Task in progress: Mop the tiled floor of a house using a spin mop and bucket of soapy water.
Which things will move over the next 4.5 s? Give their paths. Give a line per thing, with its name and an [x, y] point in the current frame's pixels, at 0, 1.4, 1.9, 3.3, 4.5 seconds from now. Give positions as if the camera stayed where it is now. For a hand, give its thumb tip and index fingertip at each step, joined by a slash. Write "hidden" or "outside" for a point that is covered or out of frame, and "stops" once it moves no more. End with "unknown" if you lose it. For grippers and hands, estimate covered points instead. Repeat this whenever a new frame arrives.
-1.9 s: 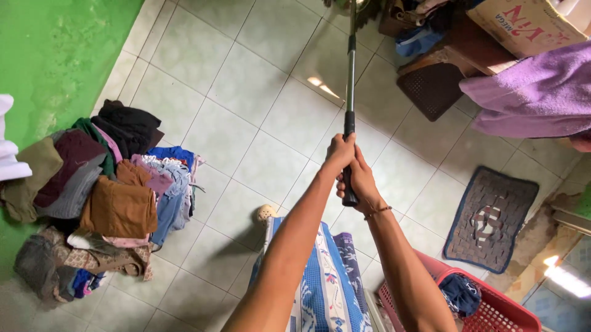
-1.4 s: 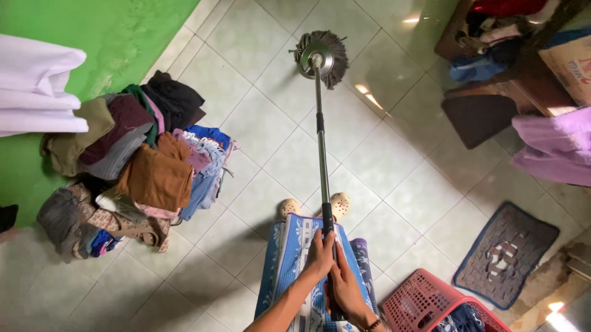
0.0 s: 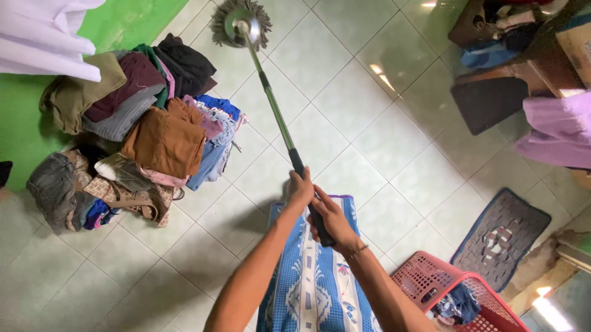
spin mop with metal handle: [268, 90] [415, 160] [415, 147] [426, 165] [498, 233]
left hand: [308, 169]/[300, 176] [394, 229]/[387, 223] [389, 225]/[383, 213] [380, 239]/[377, 223] [441, 275]/[432, 273]
right hand: [317, 201]/[313, 186] [400, 257]/[399, 239] [392, 245]/[390, 228] [379, 257]/[384, 243] [457, 308]/[450, 290]

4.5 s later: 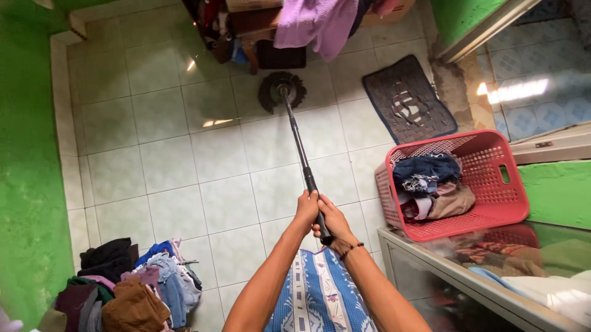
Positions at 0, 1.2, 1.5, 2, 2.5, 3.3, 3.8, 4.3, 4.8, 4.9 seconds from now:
spin mop with metal handle: [296, 138] [399, 97] [398, 77] [376, 100] [367, 126] [378, 155] [388, 177] [375, 179] [358, 184] [358, 176]
dark gray patterned doormat: [408, 102] [408, 102] [418, 96] [417, 100] [416, 105] [416, 105] [417, 111] [408, 116] stops
left hand: [316, 193]/[318, 197] [395, 151]/[389, 153] [388, 134]/[385, 136] [369, 175]/[366, 173] [372, 197]/[366, 195] [389, 228]/[369, 219] [390, 250]/[372, 237] [373, 247]/[363, 241] [357, 248]/[350, 241] [356, 235]/[349, 230]
right hand: [322, 204]/[319, 197] [403, 155]/[396, 152] [394, 132]/[388, 132] [377, 171]/[375, 168] [380, 211]/[377, 205] [406, 247]/[399, 238] [402, 272]/[396, 262] [380, 271]/[374, 259] [361, 264]/[350, 262] [359, 252]/[349, 254]

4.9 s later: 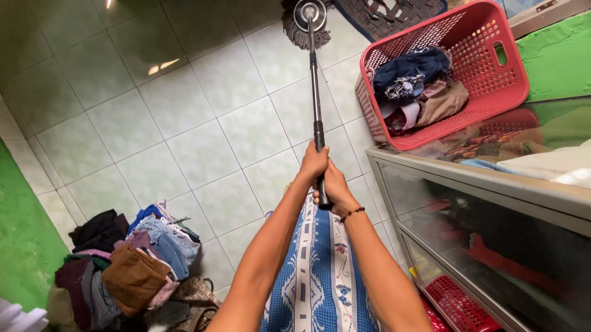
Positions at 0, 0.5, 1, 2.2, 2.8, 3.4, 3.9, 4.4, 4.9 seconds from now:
spin mop with metal handle: [315, 78] [331, 144] [299, 99] [294, 210] [228, 228] [168, 253] [239, 262] [230, 211] [329, 225]
left hand: [328, 151]/[321, 147] [364, 229]/[347, 216] [323, 158]/[321, 152] [353, 281]/[335, 267] [292, 280]/[287, 269] [233, 269]/[232, 261] [313, 312]/[299, 301] [285, 251]/[274, 244] [370, 291]/[358, 278]
right hand: [326, 165]/[317, 170] [370, 255]/[365, 241] [324, 174]/[319, 163] [360, 308]/[356, 290] [291, 314]/[287, 293] [231, 309]/[227, 288] outside [288, 293]/[285, 276] [379, 331]/[372, 311]

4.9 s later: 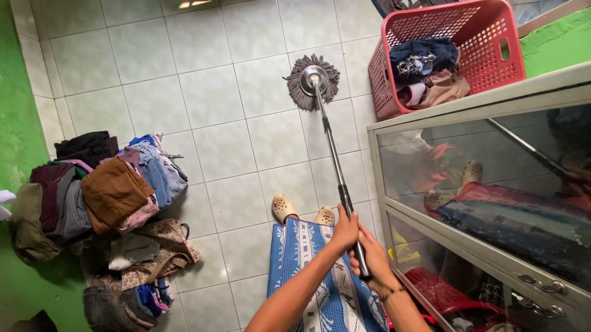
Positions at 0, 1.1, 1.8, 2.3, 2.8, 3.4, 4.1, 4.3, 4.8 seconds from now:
spin mop with metal handle: [329, 136] [345, 137] [224, 193] [226, 253] [207, 226] [310, 210] [351, 229] [345, 228] [281, 280]
left hand: [355, 211]/[344, 203] [356, 197]/[352, 199] [271, 241]/[272, 243] [279, 312]/[280, 307] [260, 268]/[259, 267] [337, 269]/[329, 260] [364, 289]/[357, 281] [356, 277]/[351, 271] outside
right hand: [361, 233]/[356, 221] [360, 212]/[349, 219] [270, 267]/[267, 253] outside/[273, 326] [257, 302]/[256, 286] [338, 291]/[330, 282] [367, 316]/[356, 310] [358, 304]/[347, 303] outside

